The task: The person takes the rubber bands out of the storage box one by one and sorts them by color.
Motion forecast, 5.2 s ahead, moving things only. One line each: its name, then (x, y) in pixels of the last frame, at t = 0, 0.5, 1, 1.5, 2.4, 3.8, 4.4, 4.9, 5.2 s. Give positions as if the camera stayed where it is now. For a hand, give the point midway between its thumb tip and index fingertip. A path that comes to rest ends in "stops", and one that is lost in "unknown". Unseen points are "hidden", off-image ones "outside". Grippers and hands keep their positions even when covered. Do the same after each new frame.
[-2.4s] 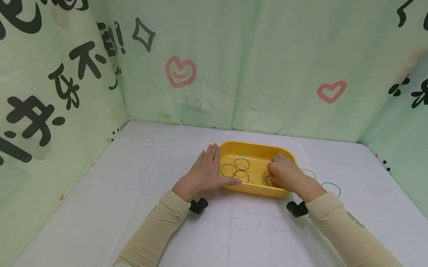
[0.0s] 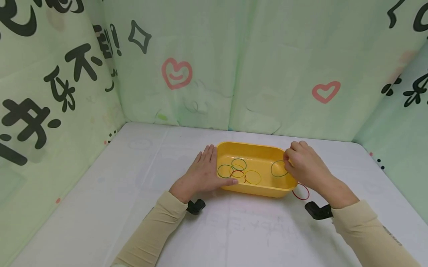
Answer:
green rubber band: (280, 168) (285, 165) (299, 168) (307, 170) (327, 182) (326, 188) stops
right hand: (291, 162) (297, 160) (304, 159) (316, 161) (336, 172) (334, 175) (316, 167) (297, 163) (288, 162)

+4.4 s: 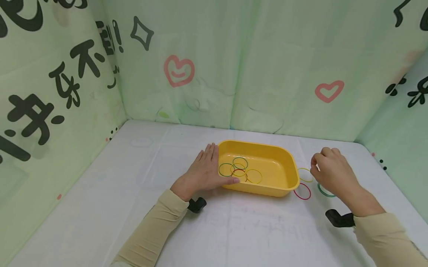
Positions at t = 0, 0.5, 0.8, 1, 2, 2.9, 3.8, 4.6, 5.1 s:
yellow rubber band: (253, 176) (253, 176) (253, 176) (253, 176) (253, 176) (253, 176) (255, 176) (262, 173) (273, 169)
right hand: (318, 167) (298, 163) (290, 162) (286, 162) (272, 165) (269, 171) (270, 170) (276, 166) (285, 163)

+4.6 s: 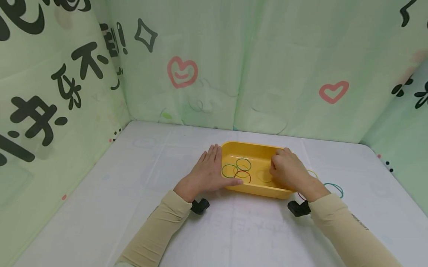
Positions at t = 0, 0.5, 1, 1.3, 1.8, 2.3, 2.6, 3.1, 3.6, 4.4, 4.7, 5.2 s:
yellow rubber band: (265, 175) (276, 171) (283, 166) (288, 164) (299, 161) (308, 161) (311, 164) (310, 169) (309, 173) stops
right hand: (280, 168) (288, 165) (296, 161) (301, 160) (312, 158) (321, 157) (324, 159) (323, 166) (320, 170) (320, 166) (314, 163) (299, 160)

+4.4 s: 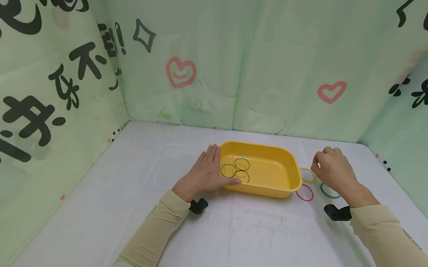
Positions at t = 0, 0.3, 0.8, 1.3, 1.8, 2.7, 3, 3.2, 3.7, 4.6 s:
right hand: (318, 166) (312, 163) (297, 160) (284, 159) (271, 161) (257, 165) (256, 166) stops

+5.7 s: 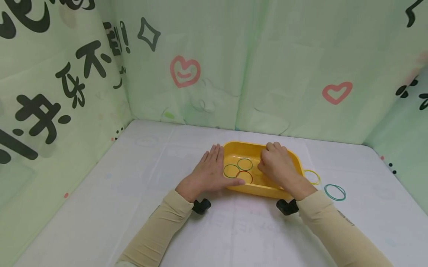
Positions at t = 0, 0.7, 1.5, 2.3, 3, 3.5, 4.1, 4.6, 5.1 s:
yellow rubber band: (255, 166) (265, 164) (278, 161) (291, 159) (303, 159) (309, 161) (313, 166) (310, 171) (312, 172)
right hand: (270, 162) (280, 162) (291, 159) (303, 157) (317, 157) (323, 159) (326, 163) (322, 168) (323, 169)

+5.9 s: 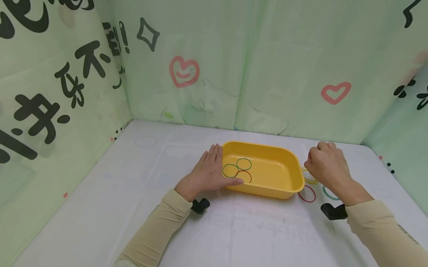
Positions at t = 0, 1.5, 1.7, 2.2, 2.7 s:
right hand: (314, 162) (281, 160) (277, 160) (270, 163) (262, 165)

